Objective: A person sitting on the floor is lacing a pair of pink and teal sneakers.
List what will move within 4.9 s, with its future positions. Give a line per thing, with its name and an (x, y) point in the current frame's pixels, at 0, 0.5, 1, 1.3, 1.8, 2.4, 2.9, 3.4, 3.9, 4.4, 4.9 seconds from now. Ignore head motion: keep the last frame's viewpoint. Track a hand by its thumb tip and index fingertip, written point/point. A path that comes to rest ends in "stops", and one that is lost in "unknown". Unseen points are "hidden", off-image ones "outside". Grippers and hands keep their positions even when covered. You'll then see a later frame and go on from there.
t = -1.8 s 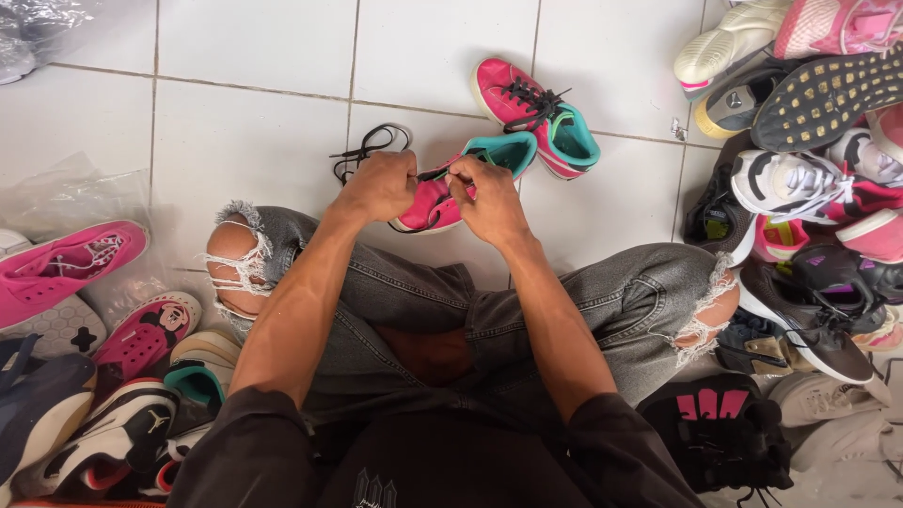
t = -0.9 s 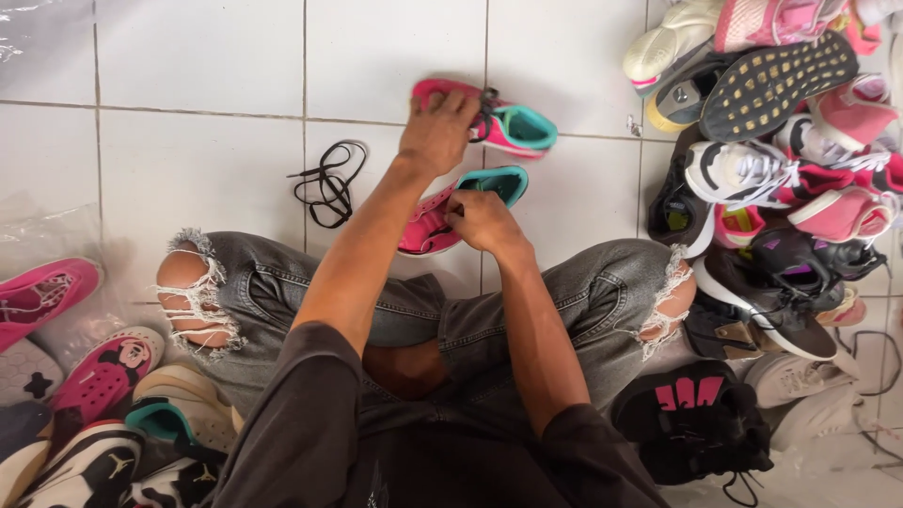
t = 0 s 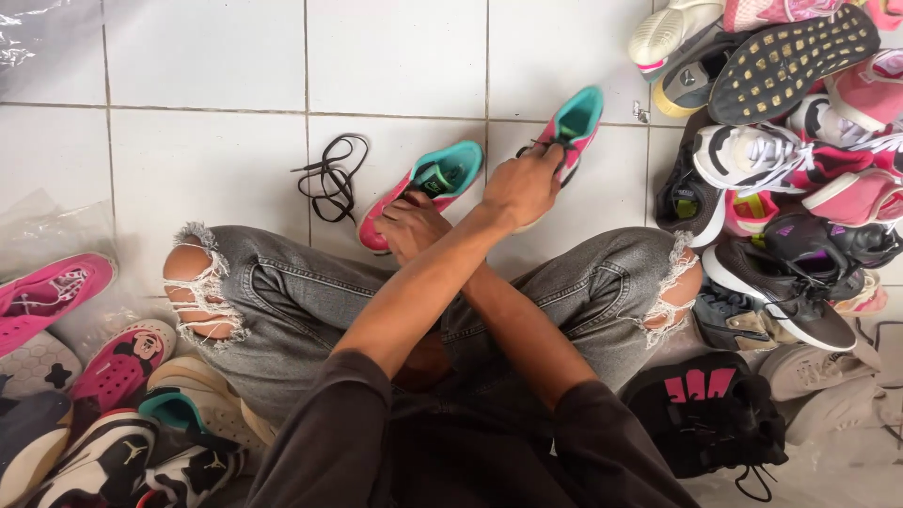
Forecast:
pink and teal sneaker: (420, 195) (424, 201) (435, 176) (433, 167) (434, 165) (438, 153) stops
left hand: (554, 179)/(554, 161) (429, 179)/(409, 155) (410, 161)/(406, 159) (406, 155)/(405, 156) (409, 200)/(406, 204) (404, 193)/(409, 188) (400, 188)/(402, 189) (407, 197)/(407, 192) (388, 193)/(394, 194) (392, 185)/(383, 193) (352, 144)/(348, 150)
right hand: (387, 238)/(386, 238) (414, 227)/(410, 222) (424, 205)/(424, 203) (429, 207)/(426, 206) (433, 210)/(430, 213) (427, 194)/(423, 192) (434, 197)/(422, 186) (442, 187)/(423, 171) (436, 199)/(425, 184) (439, 199)/(431, 188) (439, 199)/(432, 187)

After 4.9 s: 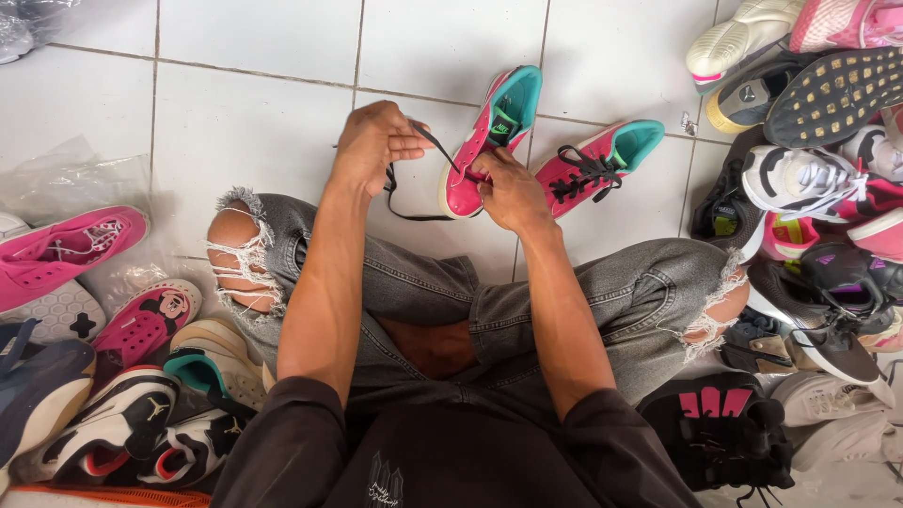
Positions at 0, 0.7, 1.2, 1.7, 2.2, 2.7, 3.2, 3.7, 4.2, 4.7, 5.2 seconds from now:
black shoelace: (406, 152) (384, 151) (378, 152) (380, 151) stops
left hand: (410, 123)/(404, 129) (446, 170)/(448, 166) (438, 168)/(445, 175) (446, 173)/(449, 177) (447, 174)/(446, 170) (434, 169)/(443, 174) (436, 171)/(443, 178) stops
right hand: (482, 189)/(476, 176) (476, 199)/(484, 189) stops

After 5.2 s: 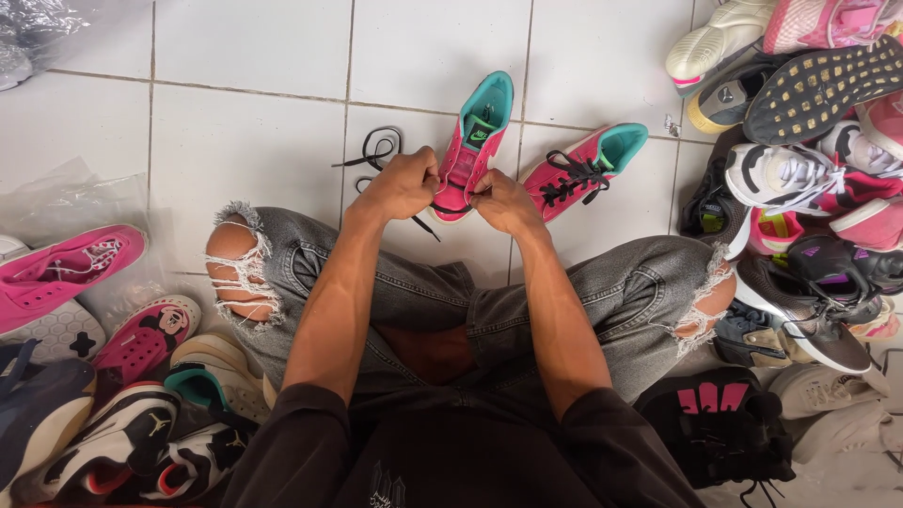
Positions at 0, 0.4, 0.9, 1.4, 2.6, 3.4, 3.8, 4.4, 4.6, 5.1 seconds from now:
black shoelace: (378, 161) (377, 161) (378, 162) (379, 160) (457, 174) (455, 186) (456, 186) (458, 188) (457, 186) (473, 172)
right hand: (472, 203)/(475, 196) (474, 198)/(474, 196) (474, 196)/(476, 193) (479, 201)/(475, 197) (505, 148)/(508, 134) (499, 180)/(498, 166) (473, 202)/(479, 194) (477, 200)/(480, 190) (472, 193)/(469, 176) (514, 155)/(515, 150)

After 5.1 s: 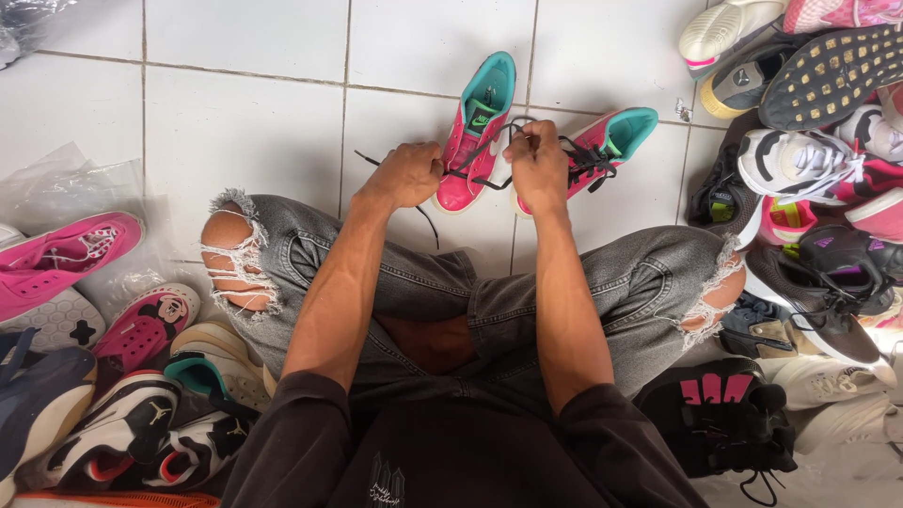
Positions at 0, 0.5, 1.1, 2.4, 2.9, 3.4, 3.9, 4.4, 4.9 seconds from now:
black shoelace: (477, 158) (505, 150) (452, 157) (457, 163) (462, 170) (463, 170) (464, 166) (469, 175) (468, 177)
left hand: (437, 164)/(437, 169) (434, 155)/(431, 169) (456, 140)/(466, 129) (452, 124)/(465, 125) (472, 147)/(482, 135) (466, 129)/(473, 125) (446, 120)/(459, 123) (476, 147)/(483, 147) (474, 147)/(483, 141)
right hand: (520, 140)/(520, 136) (611, 122)/(611, 120) (456, 167)/(450, 140) (458, 166)/(449, 157) (491, 132)/(476, 115) (491, 135)/(488, 121) (479, 177)/(478, 181) (491, 130)/(485, 120) (479, 132)/(476, 121)

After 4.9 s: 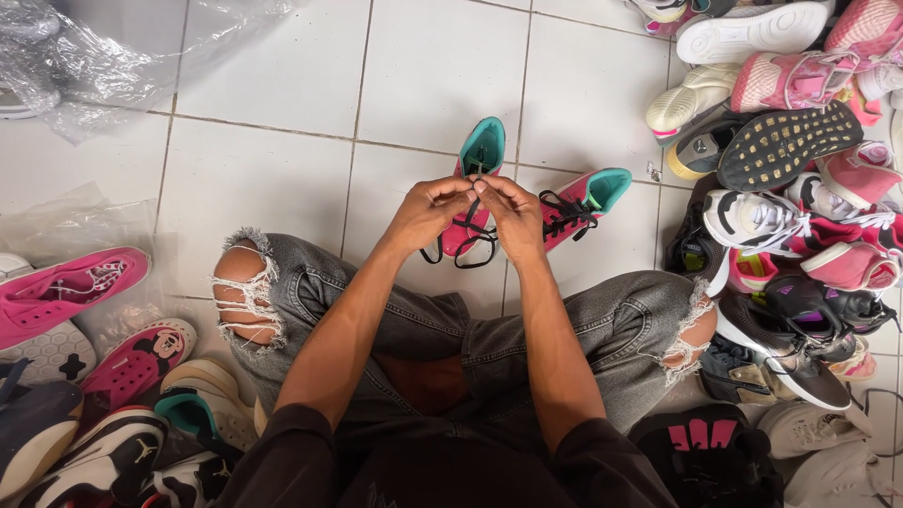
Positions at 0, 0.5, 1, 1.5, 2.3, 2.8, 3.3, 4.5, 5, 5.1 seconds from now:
black shoelace: (466, 223) (464, 225) (461, 226) (450, 172) (471, 216) (449, 182) (455, 175) (450, 187) stops
left hand: (472, 197)/(480, 192) (471, 190)/(478, 178) (469, 189)/(474, 180) (373, 133)/(379, 133) (458, 195)/(466, 195) (410, 148)/(416, 145) (430, 190)/(431, 181) (449, 216)/(442, 218) (454, 217)/(449, 216) (454, 215)/(452, 217)
right hand: (477, 184)/(474, 175) (468, 192)/(462, 190) (463, 195)/(458, 200) (482, 186)/(473, 202) (473, 195)/(471, 208) (464, 204)/(461, 208) (467, 198)/(469, 197) (470, 200)/(464, 194) (473, 188)/(468, 182) (466, 196)/(464, 195)

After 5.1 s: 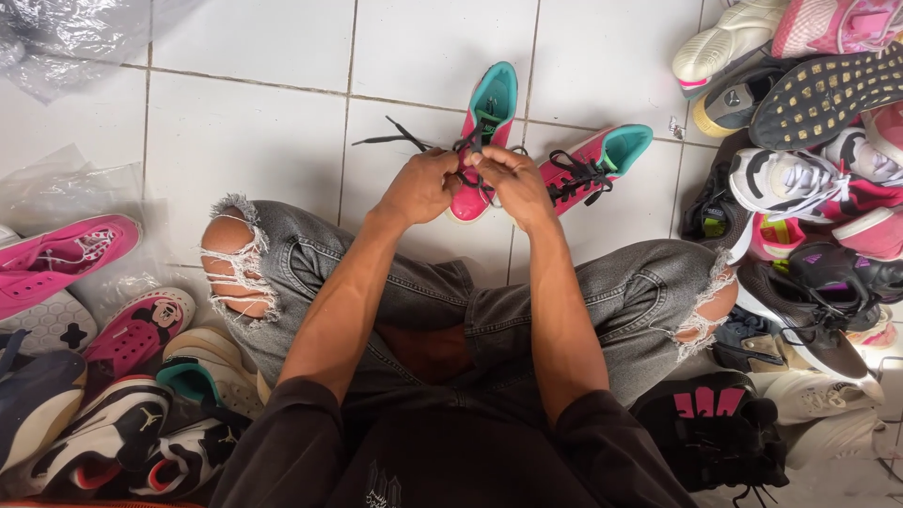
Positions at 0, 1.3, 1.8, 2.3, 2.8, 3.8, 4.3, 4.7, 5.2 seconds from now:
black shoelace: (454, 147) (452, 151) (452, 151) (454, 152) (452, 150) (458, 169) (429, 118) (436, 124) (438, 128)
left hand: (456, 177)/(455, 179) (448, 178)/(445, 174) (439, 180)/(450, 174) (449, 182)/(447, 182) (448, 181)/(440, 179) (465, 139)/(470, 134) (391, 84)/(402, 79) (460, 181)/(453, 174) (448, 180)/(454, 175)
right hand: (468, 156)/(466, 155) (475, 150)/(471, 154) (483, 151)/(474, 158) (482, 150)/(473, 157) (483, 152)/(475, 160) (466, 169)/(460, 181) (470, 163)/(463, 166) (471, 150)/(465, 147) (477, 162)/(471, 159)

